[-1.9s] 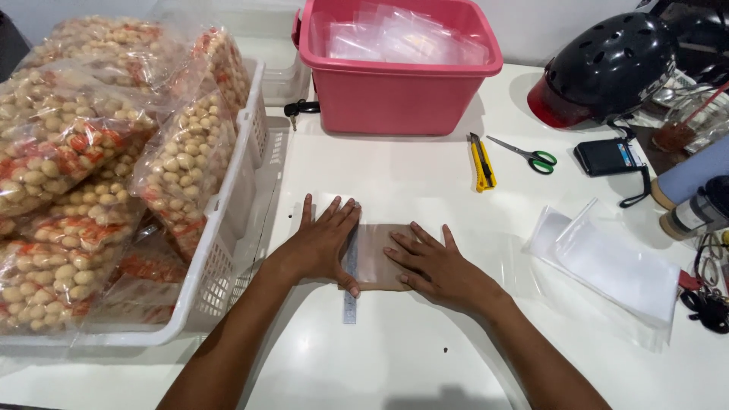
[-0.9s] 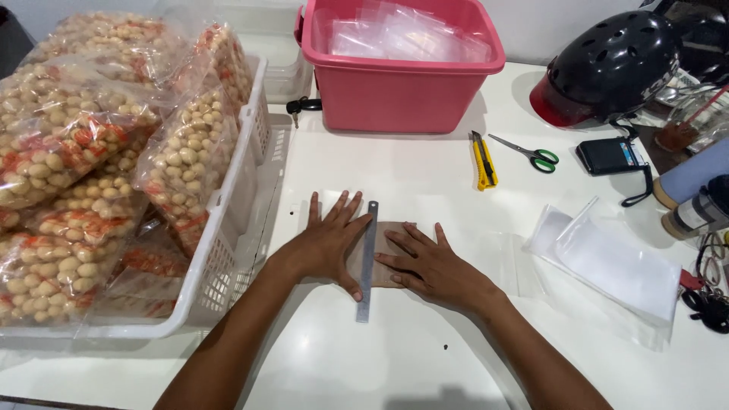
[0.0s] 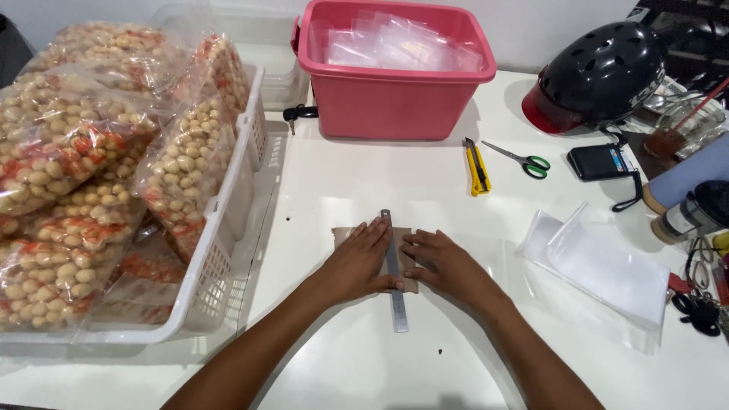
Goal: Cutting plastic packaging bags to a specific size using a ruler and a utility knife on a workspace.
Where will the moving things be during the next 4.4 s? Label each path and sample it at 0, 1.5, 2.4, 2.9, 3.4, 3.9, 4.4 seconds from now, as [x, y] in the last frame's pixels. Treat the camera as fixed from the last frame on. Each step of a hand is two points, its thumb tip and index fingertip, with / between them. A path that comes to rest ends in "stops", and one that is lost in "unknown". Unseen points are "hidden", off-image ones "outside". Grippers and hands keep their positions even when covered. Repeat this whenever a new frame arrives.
steel ruler: [393, 270] [381, 278] [375, 273] [374, 272] [373, 273] [394, 273] [400, 272]
left hand: [406, 287]/[392, 231] [362, 312]/[374, 224] [384, 276]/[388, 211] [389, 277]/[403, 235] [371, 263]/[399, 239] [396, 268]/[402, 233] [397, 274]/[400, 233]
right hand: [406, 274]/[401, 248] [409, 287]/[406, 232] [405, 283]/[402, 234] [404, 283]/[403, 235] [406, 282]/[408, 240] stops

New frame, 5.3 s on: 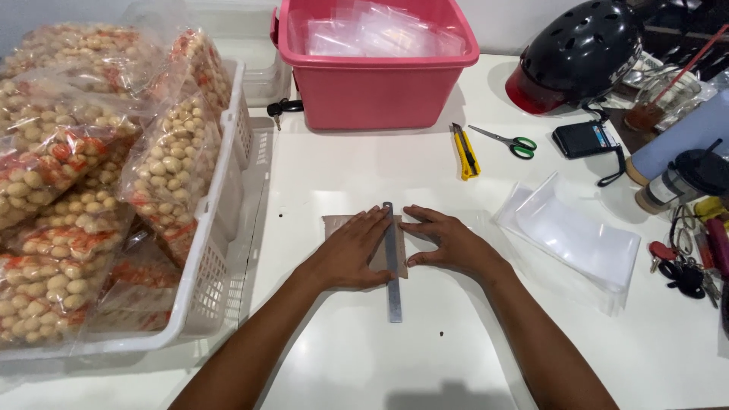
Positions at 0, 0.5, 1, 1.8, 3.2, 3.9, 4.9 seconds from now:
yellow utility knife: [465, 153] [465, 153] [465, 153] [465, 153] [477, 214] [519, 220] [523, 213]
stack of translucent plastic bags: [569, 236] [569, 236] [569, 236] [569, 236] [559, 228] [568, 225] [558, 208]
right hand: [405, 268]/[400, 226] [401, 269]/[399, 228] [402, 270]/[399, 227] [425, 211]/[428, 186] [470, 230]/[480, 220] [501, 221]/[525, 218] [509, 220]/[526, 216]

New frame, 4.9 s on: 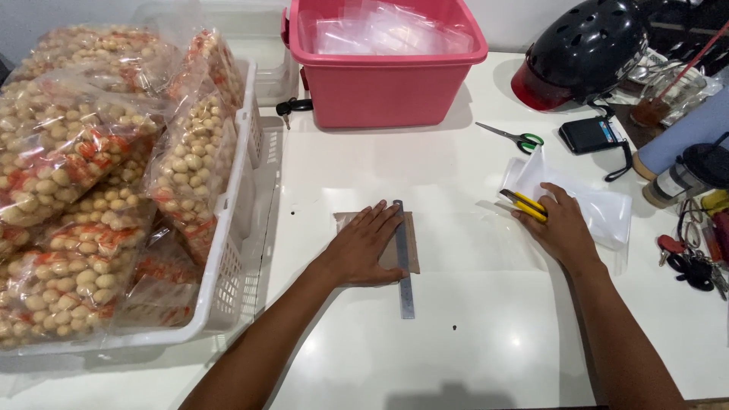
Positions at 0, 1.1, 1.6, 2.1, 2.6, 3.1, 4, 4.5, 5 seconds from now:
yellow utility knife: [532, 208] [447, 237] [422, 243] [417, 240] [416, 239] [415, 264] [441, 181] [443, 177] [444, 175]
right hand: [518, 215]/[535, 211] [454, 249]/[450, 221] [423, 254]/[419, 227] [419, 250]/[418, 226] [418, 243]/[416, 224] [420, 288]/[421, 248] [405, 216]/[427, 192] stops

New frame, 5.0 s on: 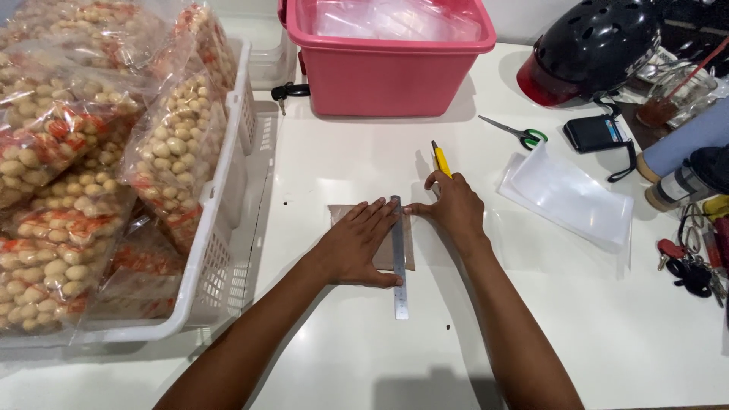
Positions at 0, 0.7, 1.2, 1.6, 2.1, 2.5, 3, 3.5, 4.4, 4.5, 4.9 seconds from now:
yellow utility knife: [444, 171] [433, 201] [421, 230] [418, 233] [424, 242] [417, 230] [413, 229] [424, 260] [422, 291] [422, 291] [439, 290]
right hand: [408, 211]/[428, 188] [434, 214]/[430, 178] [420, 239]/[417, 216] [416, 237]/[417, 214] [425, 250]/[421, 224] [417, 233]/[416, 210] [413, 237]/[413, 214] [427, 268]/[420, 241] [426, 307]/[416, 271] [426, 308]/[416, 270] [446, 311]/[433, 269]

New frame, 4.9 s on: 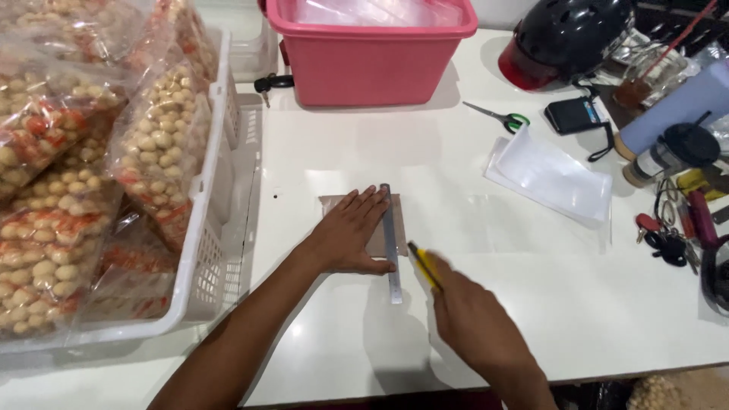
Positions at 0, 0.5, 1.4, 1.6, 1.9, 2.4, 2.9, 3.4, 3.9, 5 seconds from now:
yellow utility knife: [432, 273] [441, 160] [440, 168] [440, 168] [447, 165] [447, 170] [459, 170] stops
clear plastic bag: [352, 227] [351, 225] [353, 226] [346, 224] [339, 221] [348, 215] [392, 204] [391, 190] stops
clear plastic offcut: [467, 223] [471, 218] [512, 209] [525, 210] stops
left hand: [396, 271]/[388, 198] [389, 249]/[384, 197] [391, 251]/[381, 197] [385, 252]/[379, 198] [373, 237]/[365, 192] [352, 186]/[354, 172] [392, 188]/[384, 156] [368, 184]/[372, 178] [368, 189]/[371, 177] [367, 183]/[366, 178]
right hand: [440, 292]/[425, 253] [426, 181]/[442, 146] [439, 175]/[444, 162] [439, 173]/[442, 161] [448, 167]/[449, 159] [458, 158]/[456, 149] [392, 202]/[395, 190] [415, 180]/[415, 176] [418, 181]/[420, 178] [422, 176]/[420, 172]

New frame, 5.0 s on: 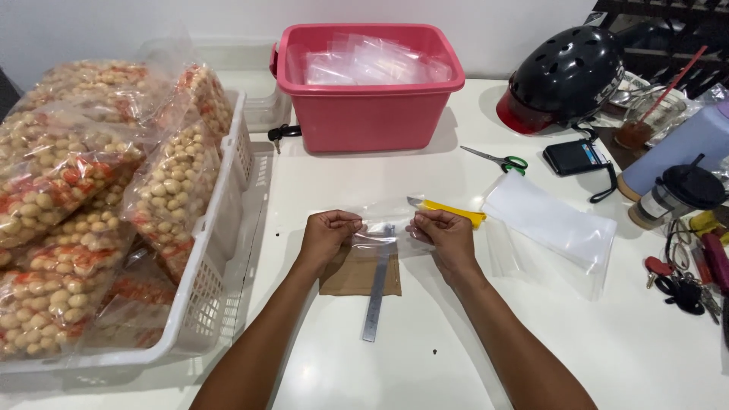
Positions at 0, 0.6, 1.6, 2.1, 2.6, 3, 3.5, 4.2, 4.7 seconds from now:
left hand: [363, 224]/[362, 219] [355, 217]/[364, 211] [368, 227]/[362, 220] [366, 232]/[365, 226] [374, 242]/[370, 240] [372, 248]/[369, 246] [383, 239]/[379, 221] [384, 230]/[384, 229] [371, 219]/[370, 219]
right hand: [415, 217]/[414, 213] [414, 215]/[409, 220] [422, 222]/[406, 234] [421, 222]/[410, 214] [393, 246]/[386, 243] [413, 230]/[403, 223] [421, 219]/[415, 210] [400, 235]/[412, 225] [421, 221]/[434, 213]

